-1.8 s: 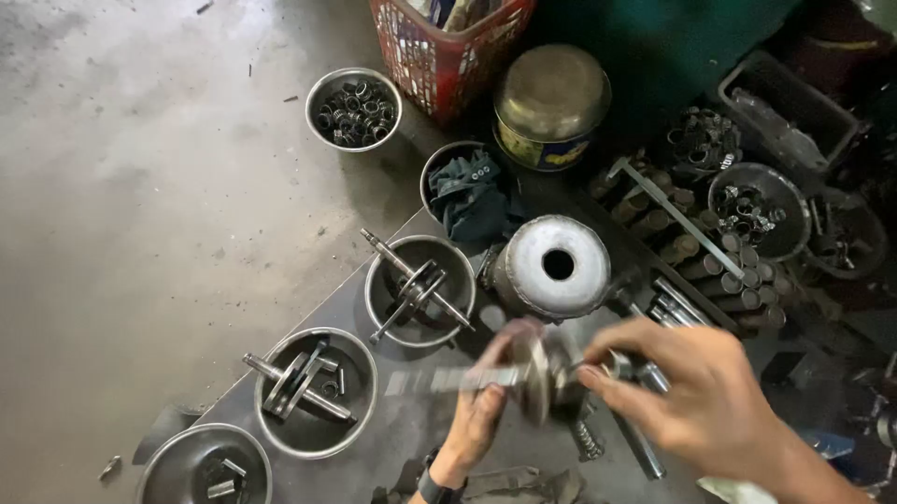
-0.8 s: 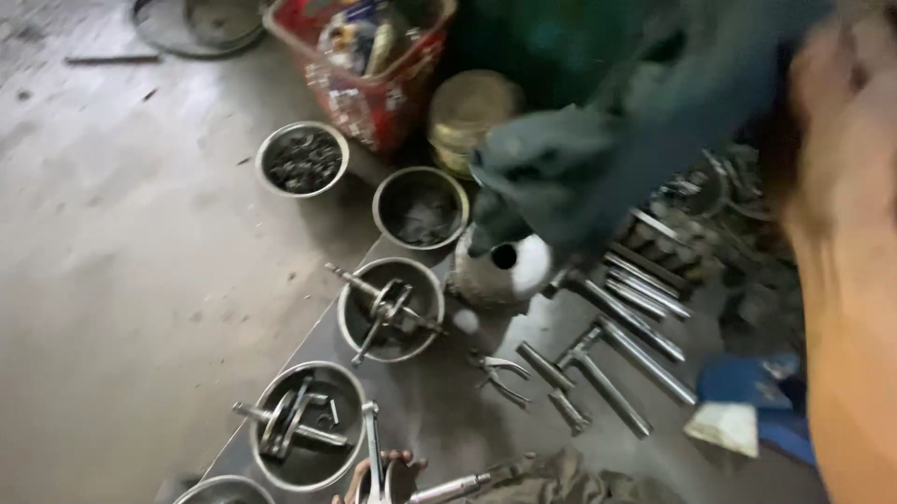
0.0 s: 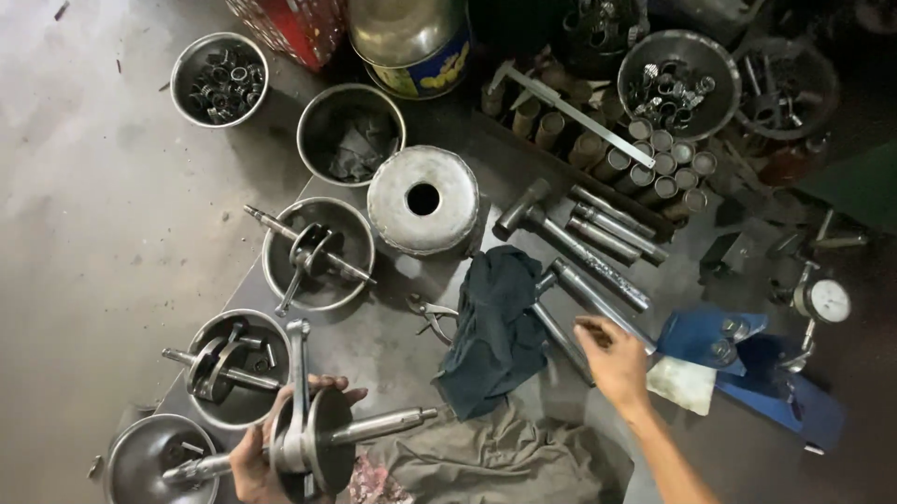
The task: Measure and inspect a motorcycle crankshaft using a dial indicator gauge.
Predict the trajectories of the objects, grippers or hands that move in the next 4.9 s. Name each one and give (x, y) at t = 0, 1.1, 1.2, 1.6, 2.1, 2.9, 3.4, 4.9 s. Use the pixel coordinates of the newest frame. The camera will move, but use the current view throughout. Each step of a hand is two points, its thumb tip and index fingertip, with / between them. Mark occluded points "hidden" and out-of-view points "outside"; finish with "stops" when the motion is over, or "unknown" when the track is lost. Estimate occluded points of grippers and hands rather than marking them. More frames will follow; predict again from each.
steel crankshaft with connecting rod: (311, 441) (306, 474) (306, 471) (316, 466) (291, 411) (342, 383) (359, 357) (355, 359)
dark green cloth: (493, 330) (512, 299) (497, 330) (489, 337) (612, 285) (409, 377) (470, 357) (441, 382)
left hand: (251, 429)/(319, 382) (250, 460)/(315, 410) (249, 458)/(314, 407) (264, 449)/(328, 402) (237, 402)/(282, 348) (302, 358)/(365, 327) (309, 359)/(333, 326) (294, 352)/(329, 341)
right hand: (572, 331)/(572, 323) (492, 389)/(502, 364) (484, 384)/(491, 368) (544, 311)/(561, 318) (665, 326)/(670, 297) (433, 419)/(412, 399) (482, 324)/(454, 313) (441, 414)/(445, 371)

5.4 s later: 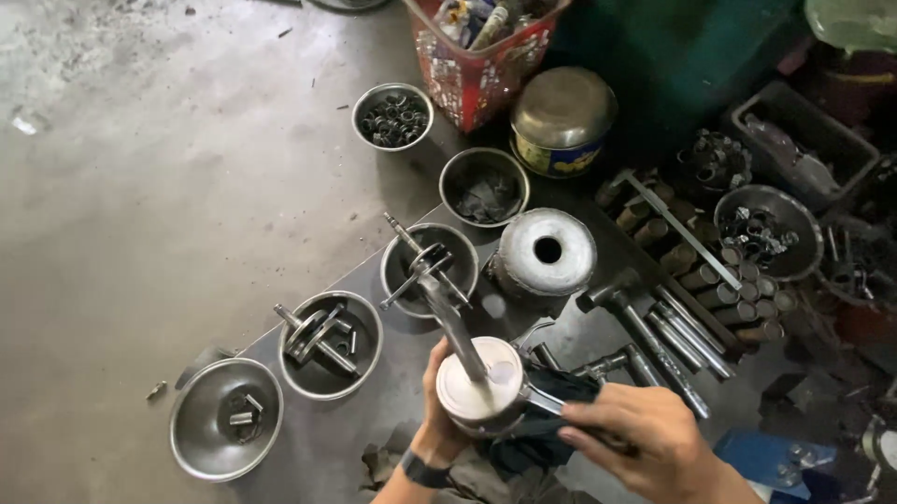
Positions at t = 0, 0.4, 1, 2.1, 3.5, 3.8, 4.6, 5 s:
steel crankshaft with connecting rod: (481, 385) (431, 369) (231, 413) (271, 402) (277, 409) stops
steel crankshaft with connecting rod: (310, 335) (310, 335) (310, 335) (310, 335) (442, 396) (476, 393) (561, 378) (531, 370)
dark green cloth: (547, 420) (547, 420) (547, 420) (547, 420) (547, 420) (570, 424) (659, 372) (583, 372)
left hand: (445, 337)/(494, 336) (419, 381)/(416, 353) (209, 420)/(212, 406) (206, 439)/(201, 439) (425, 364)/(464, 349) (462, 357)/(495, 340) (537, 365)/(554, 334) (504, 355)/(522, 322)
right hand: (565, 431)/(559, 391) (393, 371)/(402, 354) (378, 322)/(379, 293) (373, 339)/(383, 326) (628, 403)/(636, 406) (611, 417)/(625, 434) (660, 399)/(677, 390) (585, 418)/(588, 397)

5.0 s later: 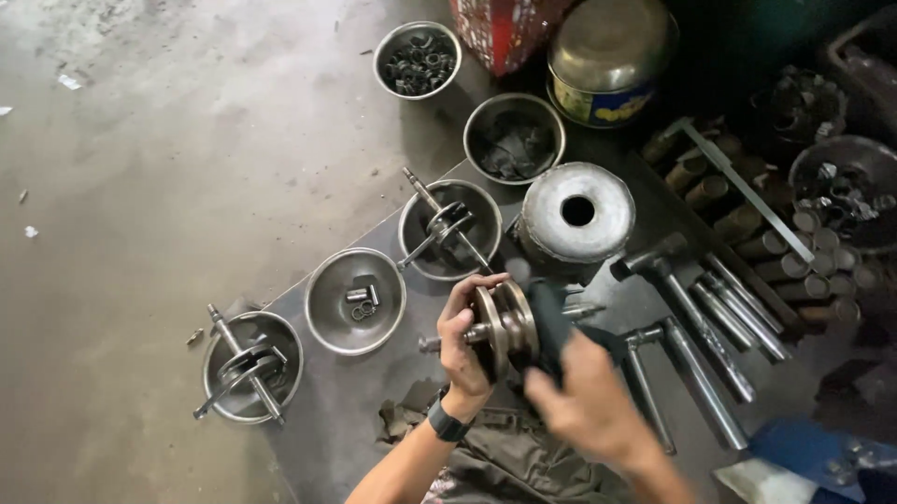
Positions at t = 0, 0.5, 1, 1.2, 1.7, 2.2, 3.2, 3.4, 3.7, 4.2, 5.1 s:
steel crankshaft with connecting rod: (505, 329) (499, 361) (544, 342) (528, 333) (489, 325) (466, 313) (401, 299) (389, 281) (388, 269) (388, 276) (369, 290)
steel crankshaft with connecting rod: (448, 223) (448, 223) (448, 223) (448, 223) (448, 223) (448, 223) (448, 223) (448, 223) (448, 223) (448, 223) (458, 207)
dark green cloth: (556, 333) (576, 370) (556, 416) (567, 414) (552, 367) (546, 390) (557, 388) stops
left hand: (461, 313)/(485, 280) (471, 315)/(515, 309) (522, 385)/(485, 287) (468, 310)/(513, 291) (491, 319)/(484, 281) (422, 290)/(459, 293) (395, 335)/(424, 331) (370, 386)/(391, 382) (388, 416)/(403, 411) (383, 398)/(394, 392) (388, 344)/(399, 338)
right hand: (547, 380)/(554, 358) (626, 355)/(574, 343) (560, 379)/(556, 360) (573, 388)/(557, 372) (514, 384)/(537, 371) (567, 402)/(588, 376) (375, 294)/(383, 285) (373, 274)/(381, 265) (369, 259)/(380, 254) (348, 301)/(347, 296) (460, 209)/(467, 205)

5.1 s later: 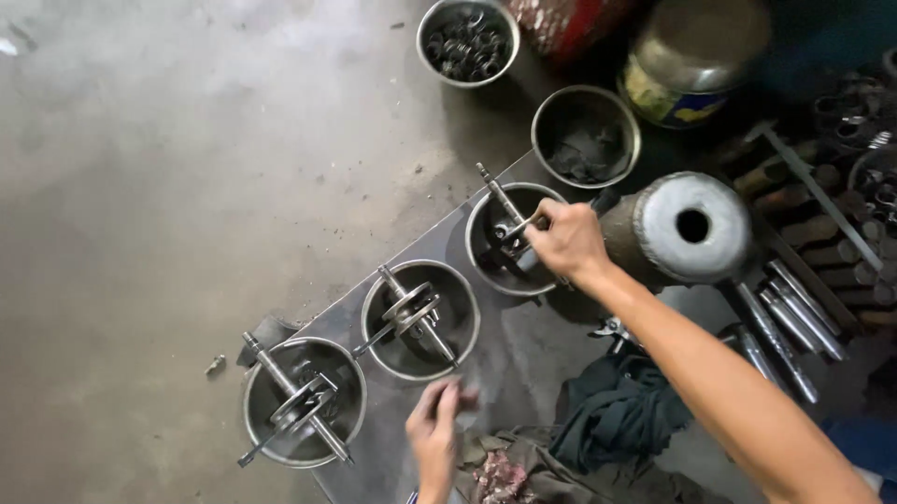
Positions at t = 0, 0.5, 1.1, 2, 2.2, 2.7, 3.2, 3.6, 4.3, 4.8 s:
steel crankshaft with connecting rod: (526, 231) (632, 400) (558, 396) (596, 378) (598, 400) (642, 363) (593, 359) (591, 371) (493, 387) (464, 420)
dark green cloth: (621, 410) (621, 410) (669, 415) (681, 437) (723, 445) (669, 441) (780, 430) (683, 393) (662, 424) outside
left hand: (452, 390)/(461, 379) (578, 347)/(633, 338) (569, 374)/(610, 347) (628, 386)/(678, 347) (616, 383)/(701, 370) (742, 402)/(687, 345) (599, 355)/(637, 338) (669, 409)/(648, 363) (496, 397)/(514, 370) (466, 413)/(475, 387)
right hand: (528, 234)/(536, 228) (749, 317)/(737, 287) (736, 444)/(731, 428) (720, 495)/(715, 467) (762, 433)/(714, 402) (691, 416)/(671, 395) (779, 464)/(759, 430) (669, 492)/(694, 472) (682, 422)/(691, 404) outside

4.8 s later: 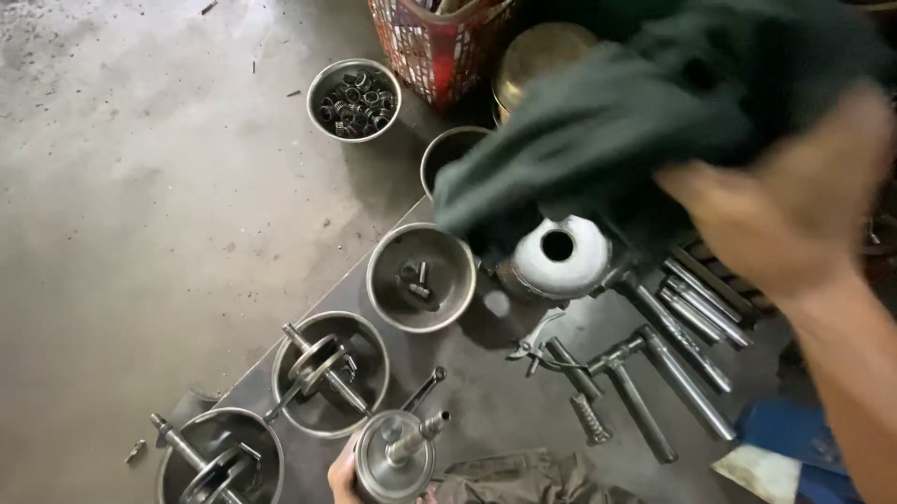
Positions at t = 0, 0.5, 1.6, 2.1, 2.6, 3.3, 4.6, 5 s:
steel crankshaft with connecting rod: (394, 455) hidden (590, 219) (645, 209) stops
dark green cloth: (645, 126) (562, 157) stops
olive-grey rag: (533, 482) (533, 482) (533, 482) outside outside outside outside outside
large steel-handled hammer: (670, 329) (670, 329) (670, 329) (670, 329) (670, 329) (670, 329) (670, 329) (724, 294)
long steel tube: (685, 382) (685, 382) (685, 382) (685, 382) (685, 382) (685, 382) (685, 382) (744, 359)
steel coil spring: (589, 419) (589, 419) (589, 419) (589, 419) (589, 419) (589, 419) (589, 419) (620, 409)
right hand: (668, 224)/(703, 188) (451, 234)/(468, 223) (614, 203)/(625, 197) outside outside outside outside outside/(810, 500)

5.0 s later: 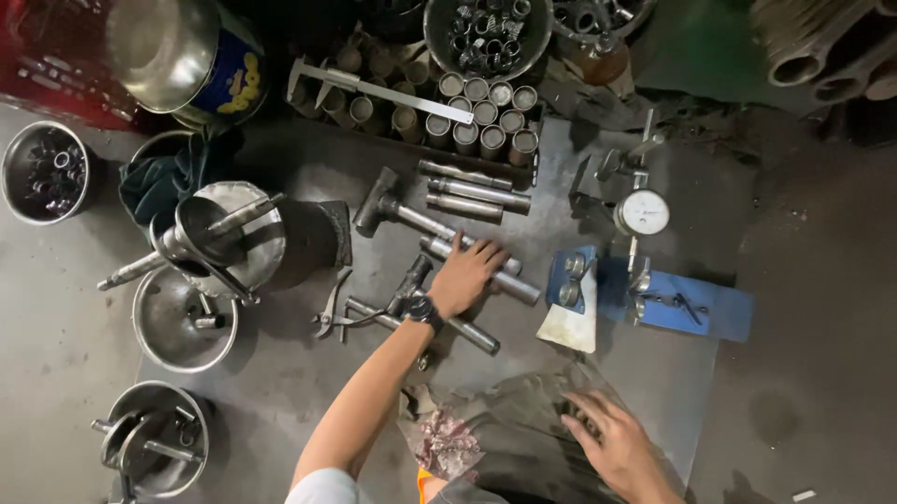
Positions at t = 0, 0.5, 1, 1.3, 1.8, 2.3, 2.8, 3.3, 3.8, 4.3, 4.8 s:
olive-grey rag: (512, 434) (524, 414) (571, 417) (567, 425) (586, 447) (614, 446) stops
blue roller truing stand: (652, 297) (652, 297) (652, 297) (652, 297) (652, 297) (634, 279) (674, 323) (688, 339) stops
white plastic sheet: (572, 318) (572, 318) (572, 318) (572, 318) (572, 318) (572, 318) (586, 334) (600, 343) (547, 372) (527, 307) (527, 307)
large steel-handled hammer: (428, 227) (400, 232) stops
long steel tube: (491, 274) (419, 279) (408, 284) stops
small steel-handled hammer: (455, 325) (435, 331) (401, 329) stops
steel coil spring: (412, 352) (405, 355) (430, 375) (430, 375) (430, 375) (430, 375) (430, 375) (430, 375) (430, 375) hidden hidden
short steel rod: (464, 207) (464, 207) (464, 207) (464, 207) (464, 207) (464, 207) (464, 207) (464, 207) (464, 207) (464, 207) (447, 188)
stepped steel rod: (479, 193) (479, 193) (479, 193) (479, 193) (479, 193) (479, 193) (479, 193) (479, 193) (479, 193) (479, 193) (458, 176)
left hand: (496, 291)/(506, 251) (451, 323)/(454, 279) (487, 406)/(490, 387) (493, 395)/(491, 382) (537, 394)/(546, 381) (555, 289)/(565, 247) (593, 333)/(594, 268) (576, 357)/(550, 323) (553, 417)/(541, 361) (519, 239)/(545, 205) (509, 219)/(513, 191)
right hand: (568, 417)/(569, 392) (587, 410)/(588, 387) (607, 415)/(610, 406) (608, 448)/(615, 446) (601, 408)/(590, 389) (672, 309)/(672, 258) (697, 363)/(704, 301) (616, 394)/(634, 394) (540, 451)/(547, 441) (526, 425)/(529, 409) (531, 417)/(539, 400)

